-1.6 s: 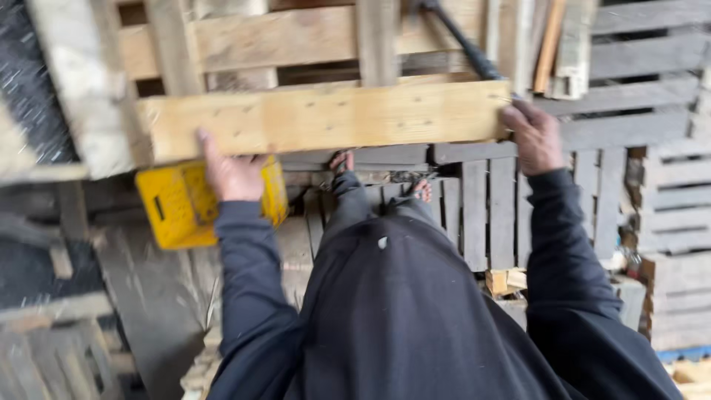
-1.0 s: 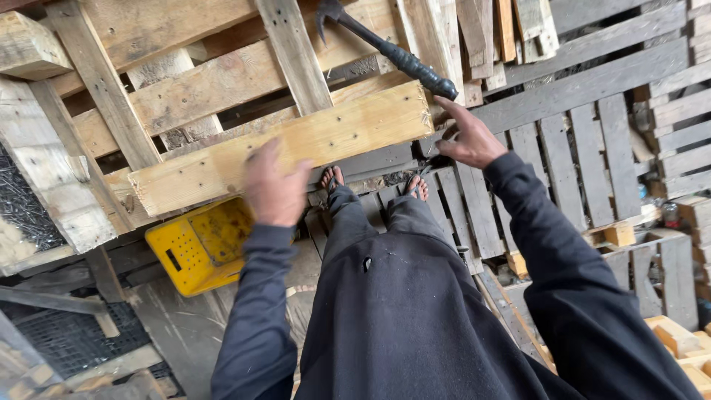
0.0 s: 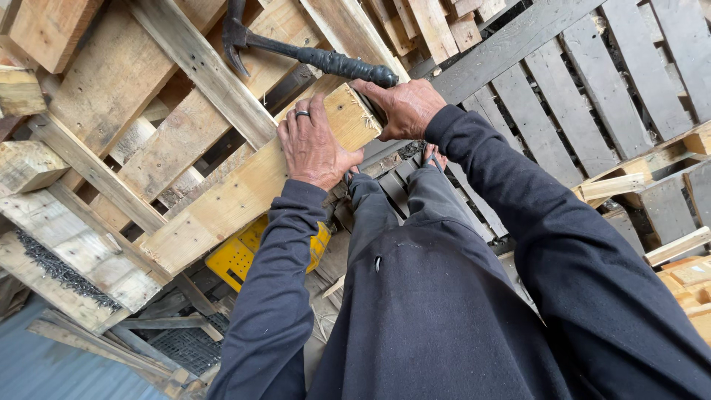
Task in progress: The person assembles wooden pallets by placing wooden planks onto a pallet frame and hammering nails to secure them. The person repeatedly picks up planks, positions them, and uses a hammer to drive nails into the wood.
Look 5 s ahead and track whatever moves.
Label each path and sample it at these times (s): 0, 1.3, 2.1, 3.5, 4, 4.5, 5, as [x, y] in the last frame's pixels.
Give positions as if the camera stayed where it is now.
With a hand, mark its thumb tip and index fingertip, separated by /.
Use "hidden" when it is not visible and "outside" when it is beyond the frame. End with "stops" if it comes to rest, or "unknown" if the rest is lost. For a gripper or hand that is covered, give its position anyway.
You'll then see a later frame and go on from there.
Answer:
light wooden plank: [262, 181] [244, 173] stops
handful of nails: hidden hidden hidden hidden [100, 270] [91, 271] [61, 242]
left hand: [357, 152]/[319, 95] [229, 233]/[206, 223] [96, 264]/[83, 271] [49, 260]/[69, 240] [84, 271]/[84, 265] [75, 279]/[83, 270] [28, 236]/[27, 227]
right hand: [378, 137]/[355, 78] [246, 221]/[231, 220] [71, 267]/[65, 268] [78, 260]/[75, 257] [74, 252]/[77, 252] [45, 264]/[53, 260] [20, 243]/[22, 238]

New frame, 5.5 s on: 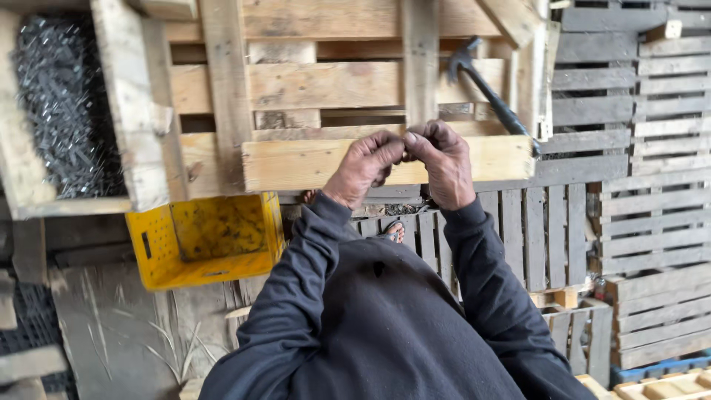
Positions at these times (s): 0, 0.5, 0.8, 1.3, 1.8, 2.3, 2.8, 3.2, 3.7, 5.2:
black-handled claw hammer: [491, 94] [491, 94] [468, 104] [563, 153] [494, 292] [490, 241] [518, 239] [642, 283] outside [501, 222]
handful of nails: [387, 161] [479, 153] [468, 166] [450, 160] [481, 165] [488, 169] [491, 175] [492, 148] [483, 144] [468, 126]
left hand: [397, 147]/[402, 151] [490, 154]/[484, 150] [479, 167]/[475, 161] [464, 157]/[458, 155] [494, 173]/[494, 169] [505, 180]/[505, 175] [505, 183]/[504, 180] [497, 149]/[498, 144] [497, 142]/[493, 135] [470, 110]/[479, 121]
right hand: [412, 136]/[414, 138] [509, 107]/[515, 101] [474, 130]/[486, 117] [582, 199]/[569, 192] [474, 313]/[471, 315] [470, 272]/[471, 274] [496, 272]/[490, 280] [576, 304]/[567, 290] [660, 370]/[651, 336] [485, 256]/[479, 262]

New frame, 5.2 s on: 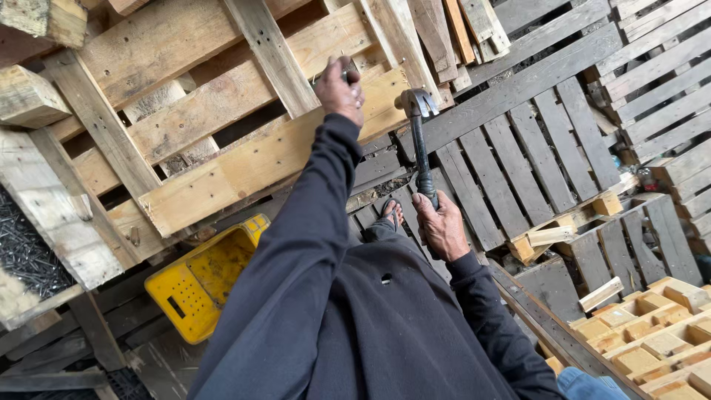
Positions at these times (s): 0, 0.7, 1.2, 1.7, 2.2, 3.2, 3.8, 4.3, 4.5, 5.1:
black-handled claw hammer: [422, 156] [423, 162] [417, 149] [417, 142] [420, 102] [609, 133] [399, 117] [360, 130] [304, 75] [204, 66]
handful of nails: [342, 76] [346, 119] [360, 107] [374, 96] hidden hidden hidden hidden hidden hidden
left hand: [335, 59]/[350, 65] [348, 111]/[350, 102] [367, 91]/[368, 95] [392, 97]/[388, 93] [386, 90]/[388, 86] [345, 75]/[344, 84] [344, 75]/[342, 66] [321, 60]/[323, 58] [276, 97]/[277, 105] [300, 177]/[250, 126]
right hand: [418, 198]/[420, 205] [420, 185]/[423, 194] [415, 197]/[416, 202] [423, 205]/[427, 211] [438, 186]/[437, 189] [686, 168]/[626, 182] [421, 183]/[423, 189] [402, 176]/[409, 184] [381, 129]/[395, 117] [336, 174]/[329, 167]

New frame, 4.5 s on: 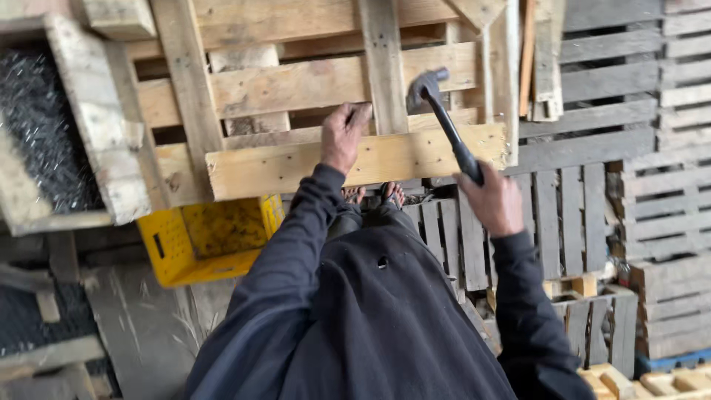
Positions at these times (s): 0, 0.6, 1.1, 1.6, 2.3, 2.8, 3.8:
black-handled claw hammer: [449, 128] [385, 100] stops
left hand: [373, 110]/[370, 116] [362, 189]/[337, 126] [356, 200]/[338, 133] [351, 200]/[335, 140] [350, 198]/[336, 145] [347, 196]/[333, 143] [351, 168]/[327, 125]
right hand: [459, 178]/[474, 170] [403, 204]/[399, 194] [359, 184]/[371, 143] [368, 178]/[373, 145] [363, 177]/[367, 151] [357, 171]/[365, 140] [356, 198]/[375, 162]

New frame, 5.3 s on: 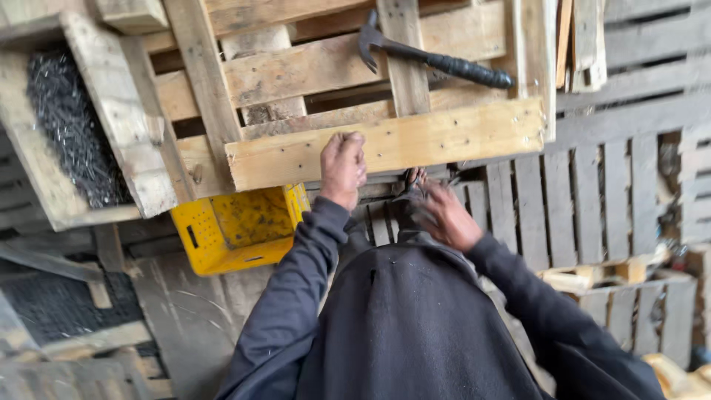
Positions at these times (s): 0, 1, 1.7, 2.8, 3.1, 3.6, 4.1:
black-handled claw hammer: [431, 60] [383, 51] [424, 234] [468, 256] [465, 280] [525, 272] [557, 243]
handful of nails: hidden [350, 174] [384, 129] hidden hidden hidden hidden
left hand: [359, 134]/[361, 139] [333, 148]/[346, 150] [405, 133]/[402, 126] [364, 109]/[370, 108] [359, 106]/[364, 104] stops
right hand: [416, 214]/[414, 189] [450, 70]/[460, 54] [429, 254]/[435, 254] [454, 260]/[453, 247] [529, 279]/[501, 254] [569, 268]/[551, 257] [587, 254]/[571, 251]

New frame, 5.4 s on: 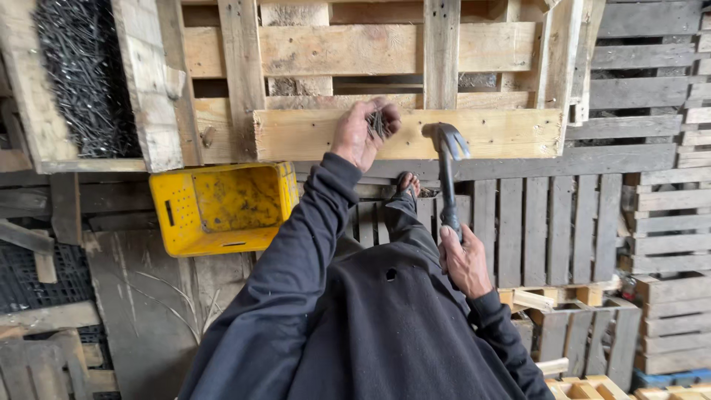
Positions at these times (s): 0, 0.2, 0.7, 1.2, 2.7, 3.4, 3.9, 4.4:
black-handled claw hammer: [447, 187] [447, 194] [441, 192] [441, 200] [587, 345] [478, 186] [467, 193] [449, 211]
handful of nails: [379, 123] [378, 132] [387, 144] [371, 138] hidden hidden hidden hidden
left hand: [367, 103]/[380, 102] [380, 118]/[386, 106] [377, 121]/[386, 128] [384, 128]/[384, 134] [375, 90]/[378, 87] [361, 86]/[362, 81] [358, 87]/[359, 73] [356, 85]/[355, 72]
right hand: [444, 229]/[444, 238] [437, 228]/[437, 236] [434, 229]/[433, 239] [434, 233]/[433, 237] [482, 295]/[475, 265] [468, 228]/[458, 243] [461, 225]/[454, 233] [450, 235]/[446, 239]

